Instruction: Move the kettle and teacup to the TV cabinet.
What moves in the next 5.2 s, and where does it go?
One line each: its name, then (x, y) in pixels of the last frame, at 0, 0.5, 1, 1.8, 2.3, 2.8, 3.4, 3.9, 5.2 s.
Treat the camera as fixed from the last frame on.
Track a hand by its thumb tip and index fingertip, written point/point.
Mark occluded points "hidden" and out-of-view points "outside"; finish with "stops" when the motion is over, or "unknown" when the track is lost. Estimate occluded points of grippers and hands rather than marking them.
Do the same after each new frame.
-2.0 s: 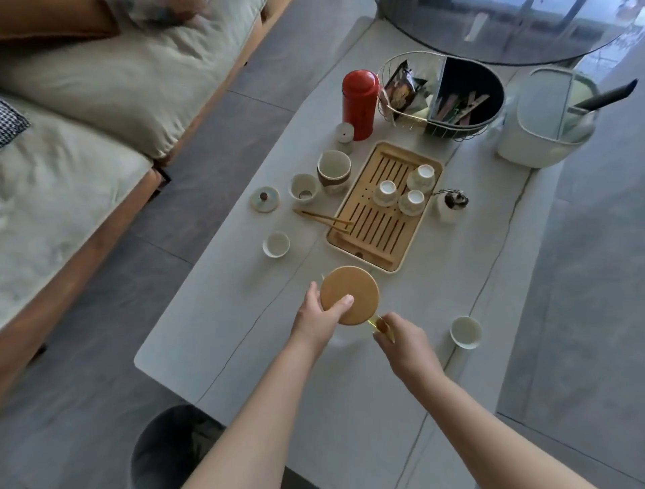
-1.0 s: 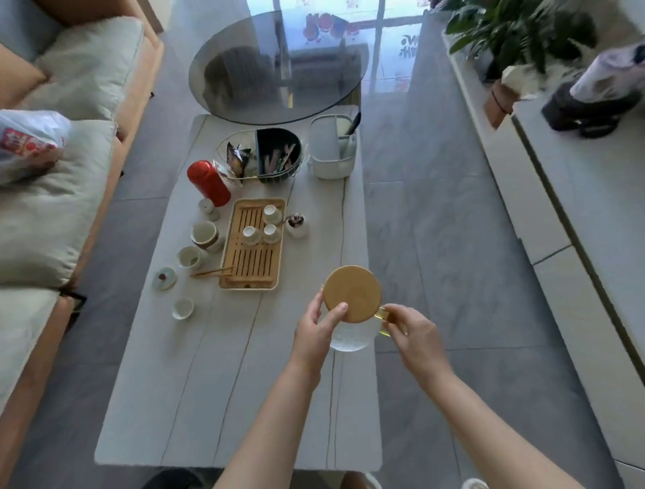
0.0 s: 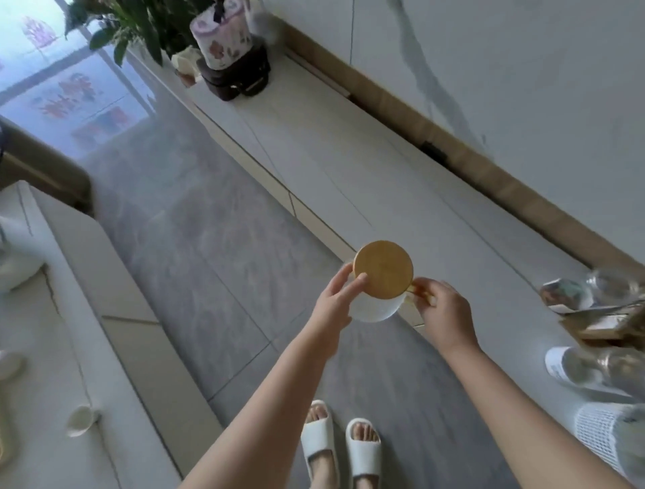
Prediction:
glass kettle with bamboo lid: (381, 279) (479, 275) (505, 282) (500, 279) stops
small white teacup: (82, 420) (82, 420) (82, 420) (82, 420) (82, 420) (82, 420) (82, 420) (82, 420) outside
left hand: (368, 275)/(360, 261) (470, 248)/(461, 256) (496, 252)/(486, 263) (478, 288)/(463, 288) (332, 340)/(329, 339) (133, 437)/(139, 433) (40, 460)/(53, 456) (44, 470)/(52, 470) outside
right hand: (411, 296)/(408, 284) (505, 297)/(502, 290) (528, 301)/(524, 295) (515, 311)/(523, 298) (353, 329)/(351, 319) (146, 407)/(149, 390) (49, 419)/(42, 405) (78, 424)/(46, 420) outside

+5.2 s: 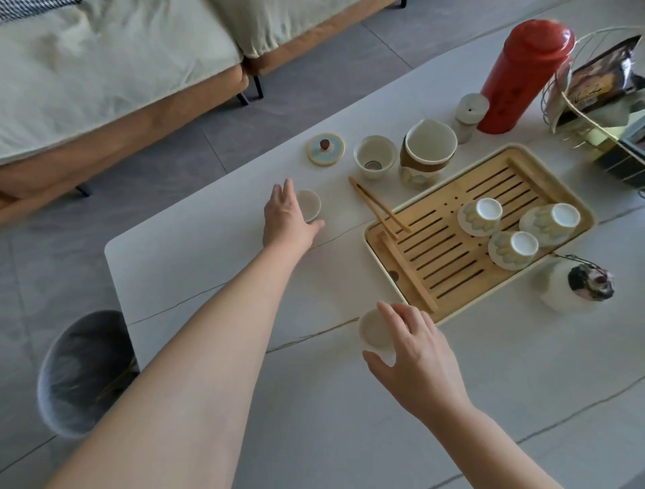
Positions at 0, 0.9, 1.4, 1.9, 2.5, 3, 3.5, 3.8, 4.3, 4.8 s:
small white teacup: (377, 330) (567, 435) outside hidden hidden hidden hidden hidden hidden hidden
small white teacup: (306, 206) (461, 338) outside hidden hidden hidden hidden hidden hidden hidden
left hand: (322, 219)/(283, 177) (471, 363)/(454, 271) outside unknown
right hand: (366, 360)/(380, 308) (532, 457)/(579, 393) outside unknown

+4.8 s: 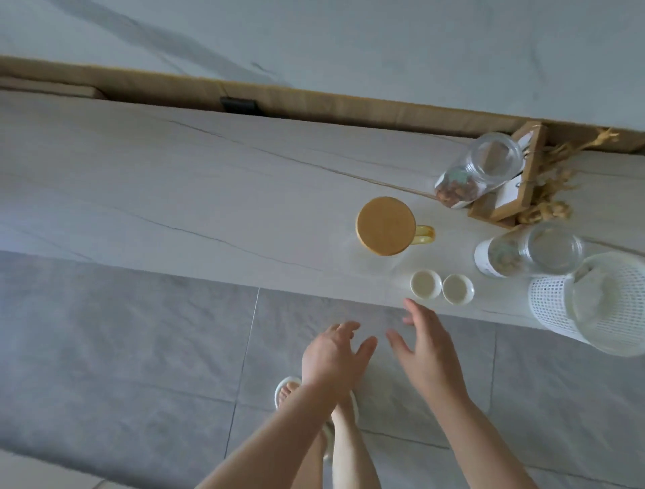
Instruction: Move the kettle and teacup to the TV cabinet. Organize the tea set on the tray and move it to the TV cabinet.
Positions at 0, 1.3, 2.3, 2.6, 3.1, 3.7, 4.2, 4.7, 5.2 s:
left hand: (374, 334)/(359, 319) outside outside outside outside outside outside outside outside
right hand: (388, 337)/(404, 304) outside outside outside outside outside outside outside outside

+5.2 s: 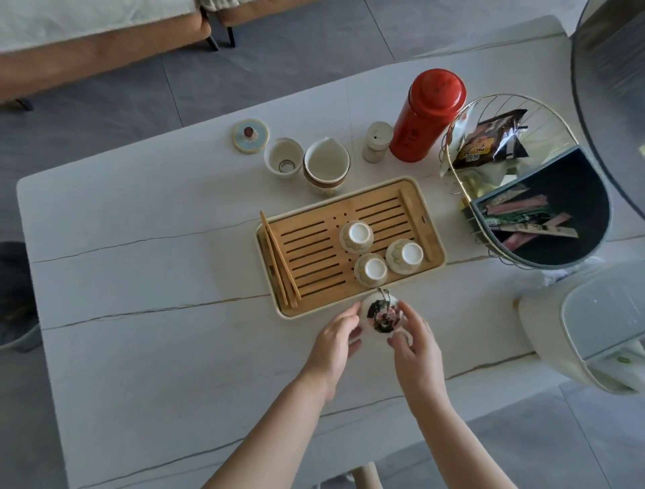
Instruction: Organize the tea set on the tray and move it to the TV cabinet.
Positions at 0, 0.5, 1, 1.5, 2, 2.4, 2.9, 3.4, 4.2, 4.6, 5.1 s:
small white vase with flowers: (382, 314) (323, 282) stops
white ceramic tea strainer: (284, 157) (284, 157) (284, 157) (284, 159) (315, 120) (325, 159) (318, 173) (318, 173) hidden hidden hidden
round blue lid with knob: (250, 135) (250, 135) (250, 135) (250, 135) (250, 135) (250, 135) (250, 135) (249, 125) (324, 162) (320, 155) (331, 162)
left hand: (355, 314)/(369, 297) (296, 288)/(309, 270) (264, 233)/(269, 226) (259, 194)/(218, 171) (261, 192)/(216, 169) (252, 198)/(247, 161) (255, 202)/(244, 159) (258, 199)/(247, 161) (305, 157)/(302, 146) (316, 162)/(302, 143) (313, 165)/(308, 147)
right hand: (394, 329)/(395, 300) (325, 298)/(336, 264) (328, 243)/(334, 202) (276, 174)/(266, 128) (301, 140)/(300, 86) (315, 177)/(316, 126) (250, 141)/(249, 112) (253, 117)/(248, 115) (328, 150)/(323, 146) (323, 155)/(319, 139) (347, 161)/(341, 151)

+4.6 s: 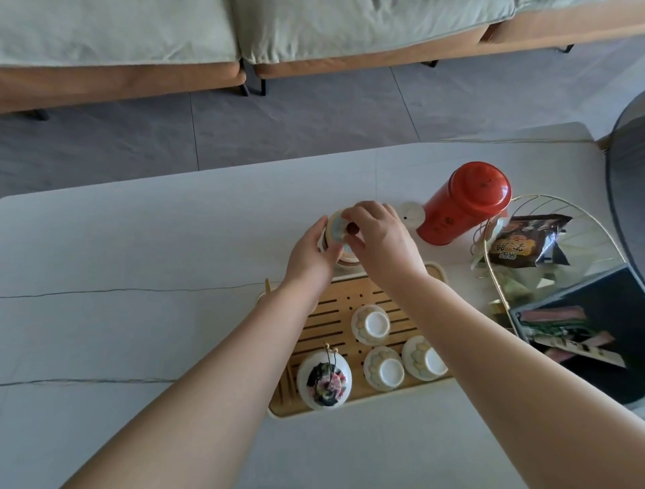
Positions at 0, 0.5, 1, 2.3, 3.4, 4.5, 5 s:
bamboo tea tongs: (278, 343) (278, 343) (278, 343) (278, 343) (270, 341) outside hidden
round blue lid with knob: (345, 229) (354, 236) (341, 254) (325, 317) (313, 321) outside hidden
ceramic teapot with brown band: (343, 247) (351, 248) (338, 262) (325, 325) (313, 329) outside hidden
slatted bamboo tea tray: (358, 340) (358, 340) (358, 340) (363, 334) (361, 337) outside hidden
left hand: (340, 237)/(327, 212) (335, 239)/(331, 217) (320, 260)/(313, 229) (282, 333)/(256, 311) (280, 333)/(258, 333) unknown
right hand: (350, 231)/(347, 212) (374, 241)/(367, 226) (364, 261)/(356, 238) (435, 329)/(438, 305) (438, 327)/(442, 312) unknown

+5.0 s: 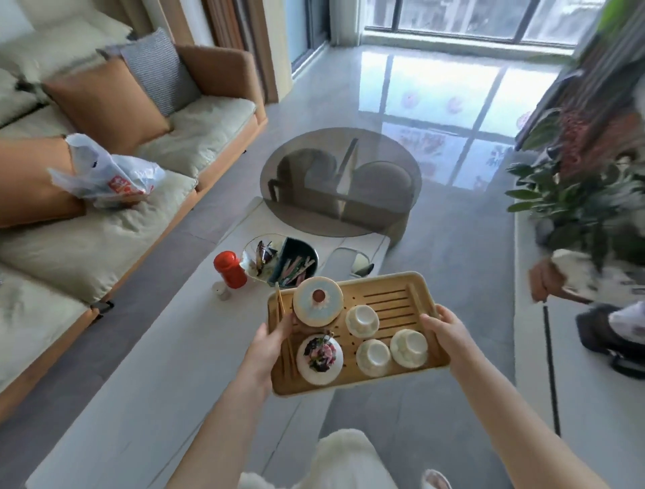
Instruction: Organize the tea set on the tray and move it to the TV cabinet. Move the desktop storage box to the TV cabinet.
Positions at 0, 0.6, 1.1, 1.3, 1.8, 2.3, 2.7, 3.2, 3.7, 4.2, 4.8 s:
bamboo tea tongs: (284, 335) (500, 360) (624, 365) (630, 359) (609, 382) (574, 380) (571, 380) (574, 378) (595, 377) (595, 377) hidden
small white vase with flowers: (319, 358) (543, 399) outside outside (636, 422) (598, 415) (596, 413) (599, 412) (622, 408) (622, 408) hidden
round blue lid with knob: (319, 299) (552, 330) outside outside outside (611, 382) (609, 382) (613, 383) (631, 379) stops
ceramic teapot with brown band: (317, 312) (546, 342) outside outside outside (606, 385) (604, 385) (608, 385) (632, 382) (632, 382) hidden
slatted bamboo tea tray: (357, 333) (588, 389) outside outside outside (627, 412) (620, 408) (621, 406) (611, 398) stops
patterned teacup: (362, 321) (612, 379) outside outside outside (643, 407) (638, 404) (640, 402) outside outside hidden
patterned teacup: (374, 357) (626, 430) outside outside outside outside (642, 430) (643, 427) outside outside hidden
patterned teacup: (409, 348) outside outside outside outside outside outside outside outside outside hidden
left hand: (294, 309)/(291, 319) (535, 337)/(523, 352) outside outside (632, 367)/(617, 375) (589, 370)/(577, 374) (582, 370)/(576, 374) (591, 374)/(576, 373) outside/(632, 385) (586, 374)/(563, 366) (409, 378)/(395, 375)
right hand: (418, 317)/(421, 309) outside outside outside outside outside outside outside outside (618, 371)/(604, 361) (459, 361)/(450, 349)

